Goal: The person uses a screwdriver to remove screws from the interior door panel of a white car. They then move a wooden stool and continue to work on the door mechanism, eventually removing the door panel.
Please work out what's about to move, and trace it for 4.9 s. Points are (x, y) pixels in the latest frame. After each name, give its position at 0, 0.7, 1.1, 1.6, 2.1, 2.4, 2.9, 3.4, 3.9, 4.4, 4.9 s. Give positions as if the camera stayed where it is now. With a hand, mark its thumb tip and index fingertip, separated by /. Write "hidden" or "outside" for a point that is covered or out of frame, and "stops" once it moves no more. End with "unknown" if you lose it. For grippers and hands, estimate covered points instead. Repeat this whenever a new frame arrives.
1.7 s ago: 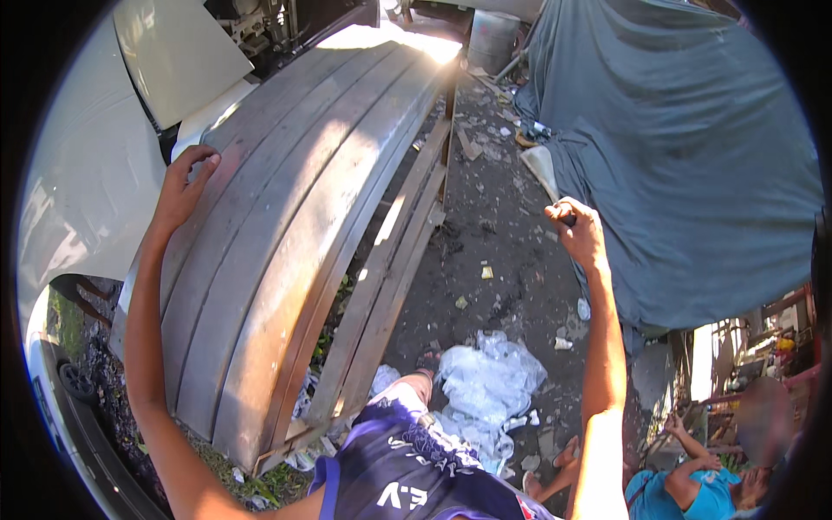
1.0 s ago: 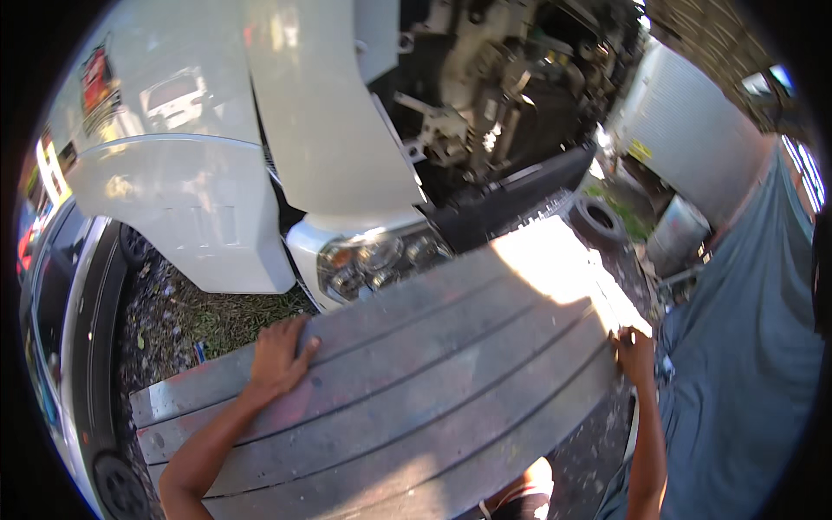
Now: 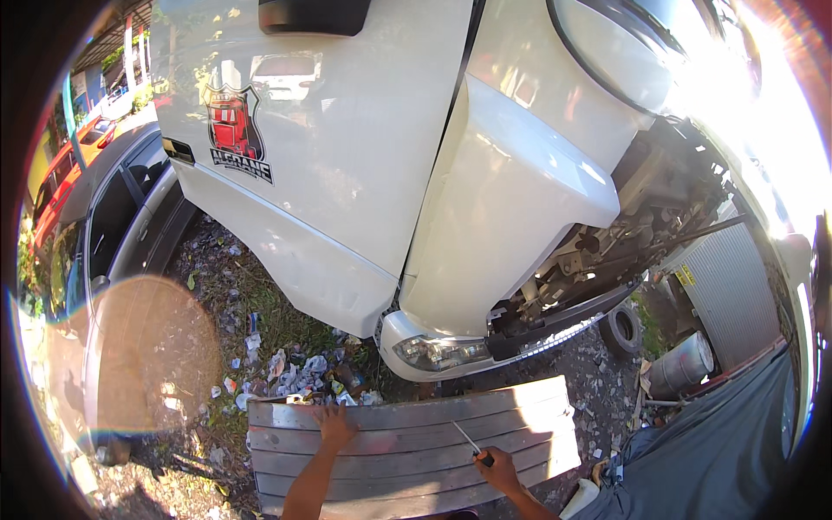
screwdriver with black and orange handle: (474, 447) (483, 424) (510, 393) (449, 378) (371, 276) (398, 222) (622, 11) outside outside hidden outside
left hand: (360, 427)/(344, 403) (324, 424)/(313, 400) (328, 417)/(310, 395) (427, 383)/(430, 384) (357, 282)/(361, 282) (391, 232)/(417, 221) outside outside unknown
right hand: (474, 459)/(482, 456) (488, 438)/(494, 433) (517, 408)/(520, 402) (464, 400)/(467, 387) (401, 304)/(401, 273) (435, 257)/(443, 224) (707, 33)/(640, 30) unknown

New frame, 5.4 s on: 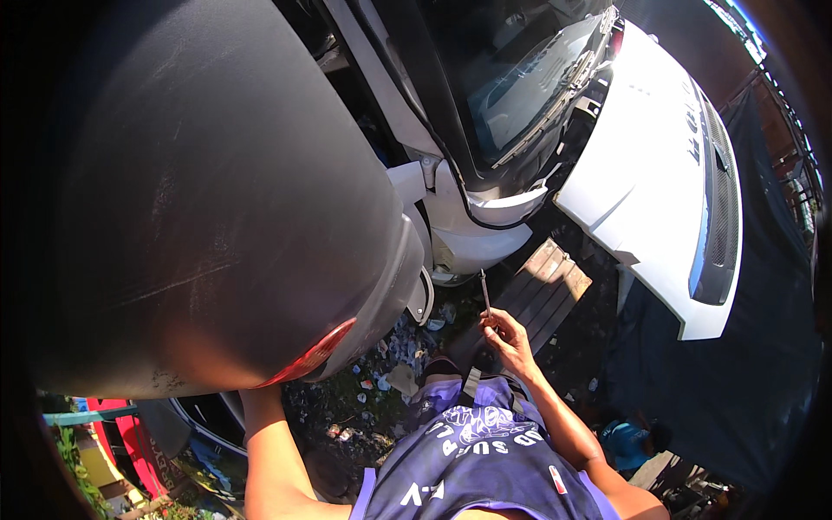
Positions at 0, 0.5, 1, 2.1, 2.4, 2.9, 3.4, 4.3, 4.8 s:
screwdriver with black and orange handle: (487, 304) (481, 290) (480, 287) (444, 257) (434, 258) (437, 260) (447, 273) (446, 258) (455, 272)
small metal screw: (482, 273) (477, 256) (482, 251) (452, 202) (451, 195) (454, 198) (460, 217) (451, 197) hidden
left hand: (225, 348)/(224, 342) (229, 349)/(228, 344) (224, 350)/(223, 345) (210, 307)/(209, 303) (198, 301)/(196, 297) (213, 274)/(211, 269) (424, 322)/(412, 302) (450, 293)/(436, 275) (459, 297)/(449, 284)
right hand: (484, 330)/(482, 315) (477, 316)/(476, 300) (473, 310)/(473, 294) (438, 271)/(438, 258) (429, 263)/(428, 252) (431, 267)/(432, 254) (444, 289)/(444, 271) (448, 226)/(442, 214) (459, 217)/(455, 199)

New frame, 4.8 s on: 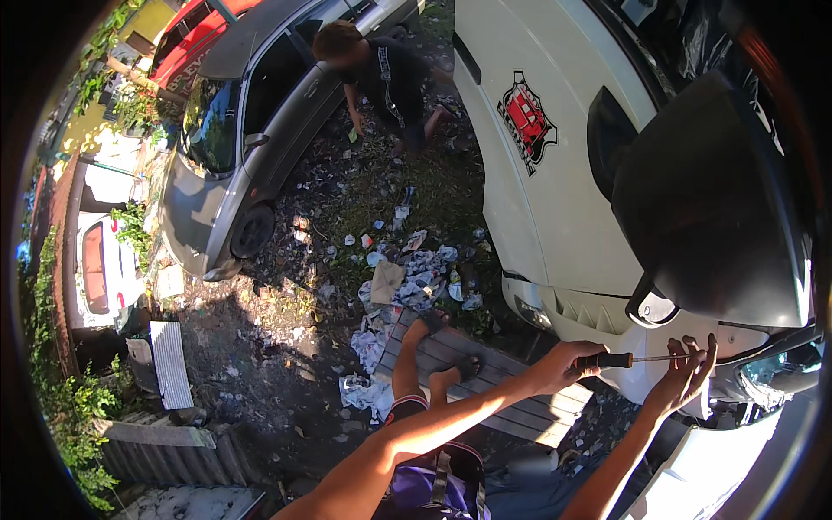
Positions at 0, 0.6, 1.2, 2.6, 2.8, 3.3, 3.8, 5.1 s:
screwdriver with black and orange handle: (632, 360) (606, 366) (539, 390) (480, 454) (493, 443) (516, 413) (502, 426) (499, 410)
left hand: (597, 372)/(607, 352) (575, 378)/(583, 359) (538, 398)/(530, 400) (491, 458)/(480, 475) (501, 446)/(489, 461) (515, 406)/(494, 437) (508, 427)/(476, 443) (525, 400)/(500, 410)
right hand: (705, 354)/(709, 336) (677, 351)/(676, 340) (586, 371)/(588, 375) (502, 418)/(501, 423) (523, 410)/(523, 416) (557, 390)/(551, 391) (553, 412)/(547, 411) (539, 399)/(535, 390)

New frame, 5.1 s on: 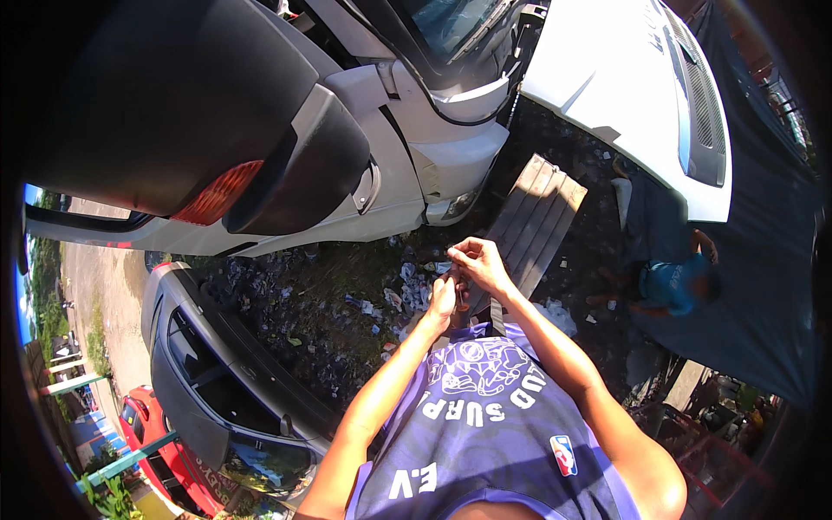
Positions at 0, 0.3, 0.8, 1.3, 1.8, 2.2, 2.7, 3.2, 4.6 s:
screwdriver with black and orange handle: (459, 282) (462, 277) (450, 279) (444, 277) (433, 283) (432, 281) (437, 277) (436, 273) (482, 281)
left hand: (453, 263)/(462, 280) (457, 261)/(467, 276) (446, 259)/(457, 277) (439, 261)/(453, 275) (427, 266)/(444, 273) (427, 264)/(443, 270) (432, 261)/(448, 271) (433, 259)/(448, 271) (492, 256)/(498, 269)
right hand: (451, 253)/(452, 252) (456, 249)/(458, 248) (445, 250)/(447, 253) (437, 251)/(438, 252) (424, 256)/(426, 254) (424, 255)/(426, 253) (428, 253)/(431, 254) (428, 250)/(430, 248) (499, 247)/(502, 248)

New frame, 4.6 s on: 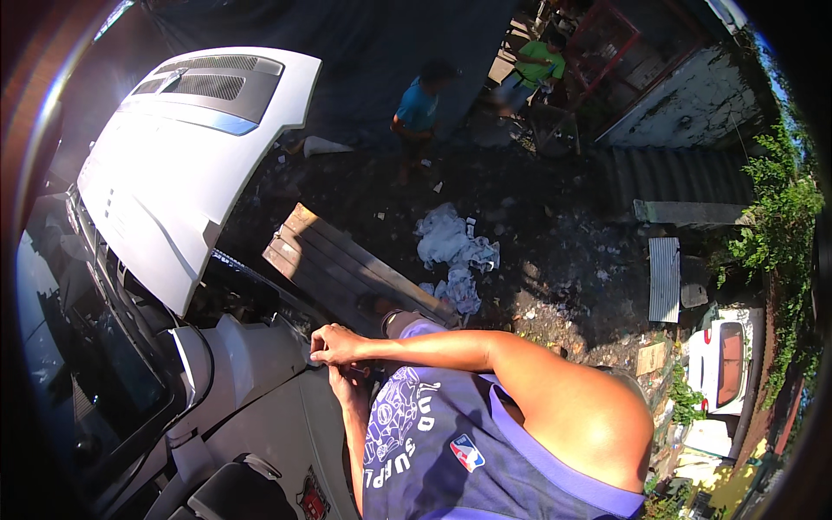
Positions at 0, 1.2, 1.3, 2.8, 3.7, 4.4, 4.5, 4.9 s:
screwdriver with black and orange handle: (348, 370) (347, 395) (346, 396) (360, 354) (351, 325) (358, 293) (350, 284) (338, 286)
left hand: (327, 359)/(341, 350) (337, 394)/(351, 385) (340, 394)/(352, 386) (358, 360)/(358, 347) (338, 340)/(341, 334) (179, 395)/(187, 427) (179, 396)/(187, 426) (175, 391)/(186, 421)
right hand: (314, 358)/(317, 351) (319, 397)/(324, 392) (319, 399)/(324, 394) (327, 371)/(330, 366) (311, 340)/(316, 339) (333, 330)/(335, 330) (332, 330)/(336, 329) (326, 339)/(332, 331)

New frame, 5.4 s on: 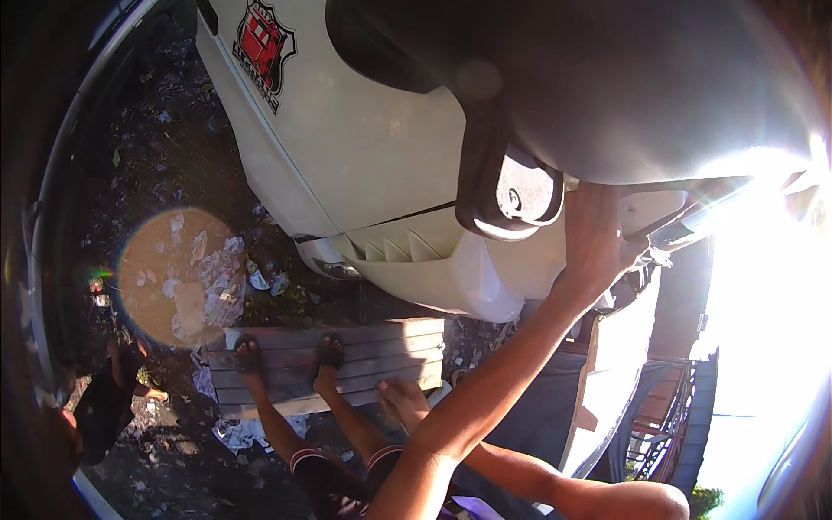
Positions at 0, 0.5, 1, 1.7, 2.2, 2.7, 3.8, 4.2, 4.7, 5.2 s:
screwdriver with black and orange handle: (410, 455) (396, 430) (432, 402) (362, 485) (370, 450) (421, 416) hidden hidden hidden (86, 427)
white truck door with red logo and side mirror: (338, 110) (338, 110) (338, 110) (338, 110) (338, 110) (338, 110) (222, 20) (214, 11) (219, 26) (212, 25)
left hand: (636, 238)/(621, 170) (638, 245)/(623, 175) (431, 346)/(416, 325) (365, 494)/(364, 485) (375, 471)/(374, 456) (359, 435)/(358, 421) unknown
right hand: (381, 385)/(382, 396) (373, 374)/(374, 384) (458, 309)/(449, 317) (390, 403)/(380, 407) (417, 366)/(405, 372) (480, 314)/(464, 315) (465, 434)/(453, 438) (125, 287)/(147, 283) unknown

